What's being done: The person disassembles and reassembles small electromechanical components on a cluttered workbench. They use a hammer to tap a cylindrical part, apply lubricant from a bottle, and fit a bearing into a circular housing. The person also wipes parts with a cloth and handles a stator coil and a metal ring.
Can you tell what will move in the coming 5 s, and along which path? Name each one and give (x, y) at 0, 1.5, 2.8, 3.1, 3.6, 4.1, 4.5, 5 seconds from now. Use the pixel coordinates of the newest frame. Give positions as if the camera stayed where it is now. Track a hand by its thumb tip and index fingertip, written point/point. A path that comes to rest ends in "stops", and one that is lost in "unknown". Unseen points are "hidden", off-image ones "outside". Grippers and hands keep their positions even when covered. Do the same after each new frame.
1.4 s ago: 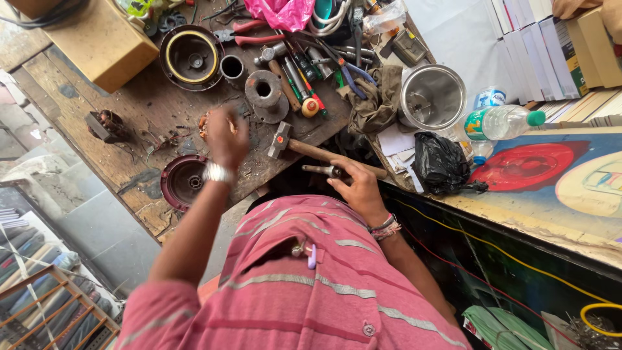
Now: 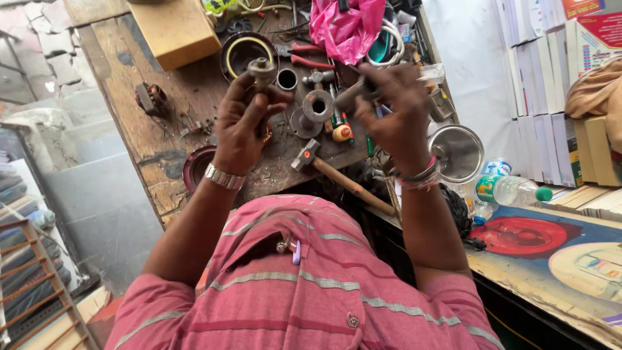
wooden-handled sledge hammer: (335, 176) (335, 176) (331, 173) (324, 174) (359, 188) (424, 148) (371, 122) (361, 124)
steel pipe sleeve: (354, 92) (327, 86) (315, 81) (315, 72) (322, 101) (323, 95) hidden hidden
stepped metal motor shaft: (261, 76) (338, 51) (306, 40) (303, 33) (325, 88) (328, 85) hidden hidden
small ball bearing: (261, 69) (338, 51) (307, 40) (303, 33) (325, 89) (328, 86) hidden hidden
left hand: (262, 98)/(263, 76) (327, 75)/(327, 50) (315, 79)/(298, 28) (311, 63)/(293, 18) (323, 105)/(324, 76) (324, 104)/(306, 47) (325, 107)/(305, 48) (326, 108)/(307, 50)
right hand: (362, 105)/(366, 73) (312, 107)/(326, 83) (336, 180)/(336, 167) (327, 189)/(328, 167) (354, 216)/(364, 186) (407, 175)/(440, 115) (366, 148)/(376, 79) (360, 147)/(362, 77)

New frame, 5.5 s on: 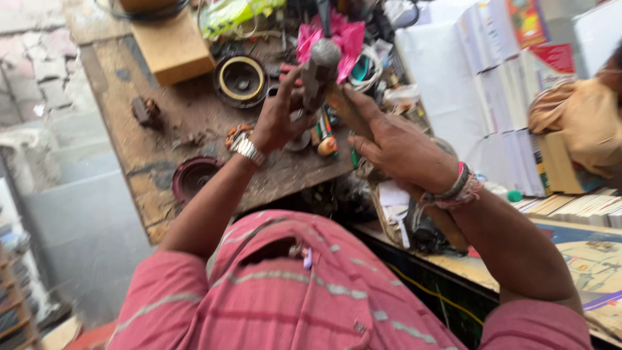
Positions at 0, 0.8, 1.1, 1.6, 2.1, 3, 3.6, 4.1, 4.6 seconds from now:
wooden-handled sledge hammer: (346, 112) (375, 148) (349, 200) (334, 185) (334, 185) (334, 185) (334, 185) (334, 185) (317, 184)
short steel punch rod: hidden hidden hidden hidden hidden hidden (329, 118) (329, 147) (309, 38)
left hand: (313, 118)/(298, 65) (315, 115)/(305, 69) (309, 125)/(299, 75) (298, 137)/(284, 90) (257, 163)/(248, 138) (267, 193)/(267, 177) (276, 185)/(276, 171) (336, 162)/(338, 150) (328, 60)/(327, 51)
right hand: (345, 140)/(342, 81) (368, 183)/(380, 135) (348, 222)/(337, 193) (331, 171)/(331, 163) (369, 102)/(367, 104) (316, 138)/(325, 135) (336, 125)/(343, 119) (346, 150)/(353, 137) (323, 192)/(322, 178)

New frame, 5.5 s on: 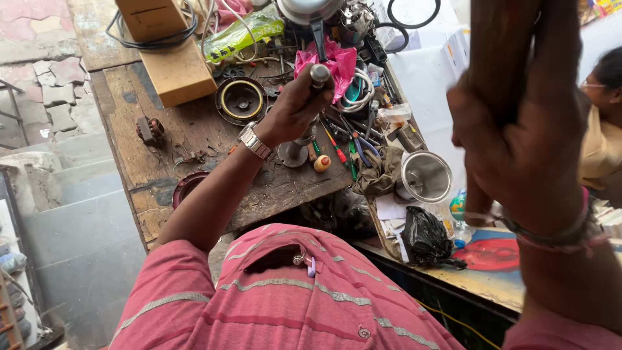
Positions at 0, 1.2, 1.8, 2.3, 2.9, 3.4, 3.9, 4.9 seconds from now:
wooden-handled sledge hammer: (501, 58) (417, 108) (359, 171) (354, 164) (350, 162) (328, 150) stops
steel pipe sleeve: (304, 134) (304, 134) (304, 134) (304, 134) (304, 134) (304, 134) (355, 100) (329, 93)
stepped metal motor shaft: hidden hidden hidden hidden hidden hidden (317, 121) (330, 73)
short steel punch rod: (319, 77) (308, 72) (321, 80) (255, 108) (292, 92) (263, 182) (264, 173) (253, 167)
left hand: (331, 96)/(328, 89) (324, 85)/(322, 81) (331, 93)/(333, 86) (280, 121)/(264, 106) (307, 107)/(300, 85) (267, 193)/(261, 183) (277, 176)/(270, 170) (268, 168)/(264, 165)
right hand: (453, 95)/(520, 7) (405, 137)/(421, 70) (355, 186)/(363, 159) (343, 175)/(356, 152) (343, 172)/(356, 152) (323, 151)/(336, 131) (349, 106)/(347, 101) (324, 110)/(322, 104)

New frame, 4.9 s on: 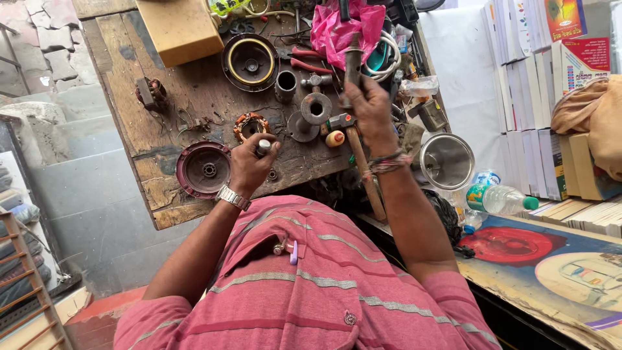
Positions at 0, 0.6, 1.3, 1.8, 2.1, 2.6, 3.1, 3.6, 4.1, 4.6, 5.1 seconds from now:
copper-wound ring stator coil: (252, 128) (252, 128) (252, 128) (257, 129) (255, 130) (245, 113) (256, 122) (258, 129) (262, 131) (272, 145) (273, 145)
steel pipe sleeve: (353, 68) (325, 144) (305, 168) (308, 161) stops
stepped metal motor shaft: (355, 41) (288, 134) (281, 131) stops
short steel punch rod: (263, 148) (270, 154) (278, 162) stops
left hand: (278, 145)/(274, 140) (276, 138)/(280, 132) (291, 152)/(284, 146) (266, 153)/(248, 106) (269, 154)/(261, 108) (224, 100)/(255, 95) (228, 104)/(270, 100) (230, 113)/(271, 106) (235, 115)/(275, 110) (248, 127)/(281, 124) (247, 127)/(283, 128)
right hand: (344, 85)/(342, 77) (326, 153)/(331, 139) (307, 174)/(306, 160) (313, 177)/(311, 160) (313, 178)/(313, 160) (315, 188)/(319, 170) (304, 180)/(301, 165) (282, 178)/(275, 140) (283, 182)/(275, 166) (272, 179)/(286, 128) (265, 201)/(262, 169)

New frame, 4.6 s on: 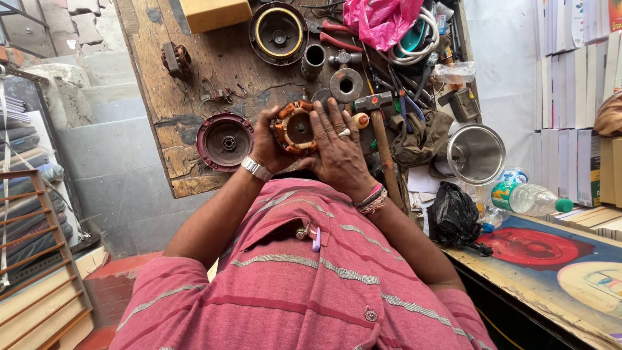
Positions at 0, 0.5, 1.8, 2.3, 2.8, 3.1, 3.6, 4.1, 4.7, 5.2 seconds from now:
wooden-handled sledge hammer: (382, 142) (382, 142) (382, 142) (382, 142) (382, 142) (382, 142) (382, 142) (382, 142) (380, 127) (382, 127)
copper-wound ring stator coil: (299, 127) (300, 127) (404, 161) (412, 153) (432, 135) stops
stepped metal motor shaft: (310, 114) (310, 114) (310, 114) (310, 114) (310, 114) (310, 114) (307, 107) (306, 107) (282, 136) (278, 127)
left hand: (274, 106)/(309, 105) (274, 105)/(311, 109) (321, 185)/(334, 157) (311, 179)/(319, 162) (303, 181)/(312, 160) (307, 156)/(312, 129) (317, 125)/(305, 119) (314, 122)/(308, 121) (277, 152)/(276, 151) (274, 149)/(276, 147)
right hand: (296, 164)/(315, 110) (287, 187)/(286, 152) (406, 167)/(418, 155) (421, 153)/(412, 149) (439, 129)/(435, 127) (411, 156)/(424, 154) (348, 176)/(347, 166) (347, 177)/(348, 169) (373, 143)/(384, 129) (374, 145)/(381, 139)

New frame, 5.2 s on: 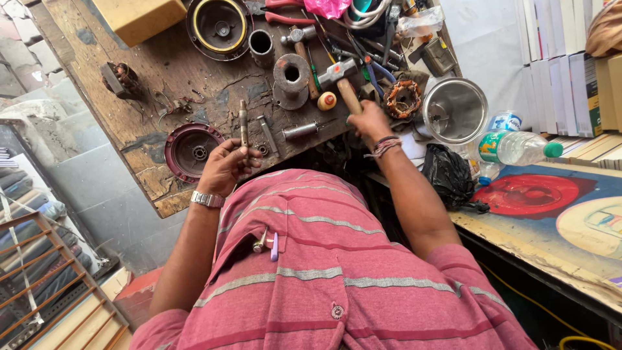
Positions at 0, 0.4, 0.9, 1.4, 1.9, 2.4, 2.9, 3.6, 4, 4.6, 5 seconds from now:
wooden-handled sledge hammer: (351, 99) (370, 123) (498, 77) outside (389, 7) (300, 145) (255, 117) (289, 142) (288, 150) (273, 133) (240, 118)
stepped metal motor shaft: (243, 124) (221, 123) (210, 114) (213, 110) (205, 105) (188, 117) (215, 105) (286, 65) (295, 70) stops
left hand: (243, 149)/(246, 146) (228, 145)/(229, 141) (219, 138)/(220, 134) (223, 137)/(222, 129) (214, 131)/(215, 125) (197, 138)/(199, 135) (221, 134)/(221, 127) (269, 103)/(275, 93) (277, 92)/(271, 77) (273, 156)/(266, 149) (276, 149)/(272, 147)
right hand: (348, 119)/(356, 111) (350, 138)/(358, 124) (475, 59)/(458, 60) outside (325, 1)/(346, 5) (310, 170)/(311, 150) (264, 135)/(262, 108) (327, 158)/(328, 133) (324, 174)/(322, 152) (308, 175)/(315, 156) (269, 169)/(277, 153)

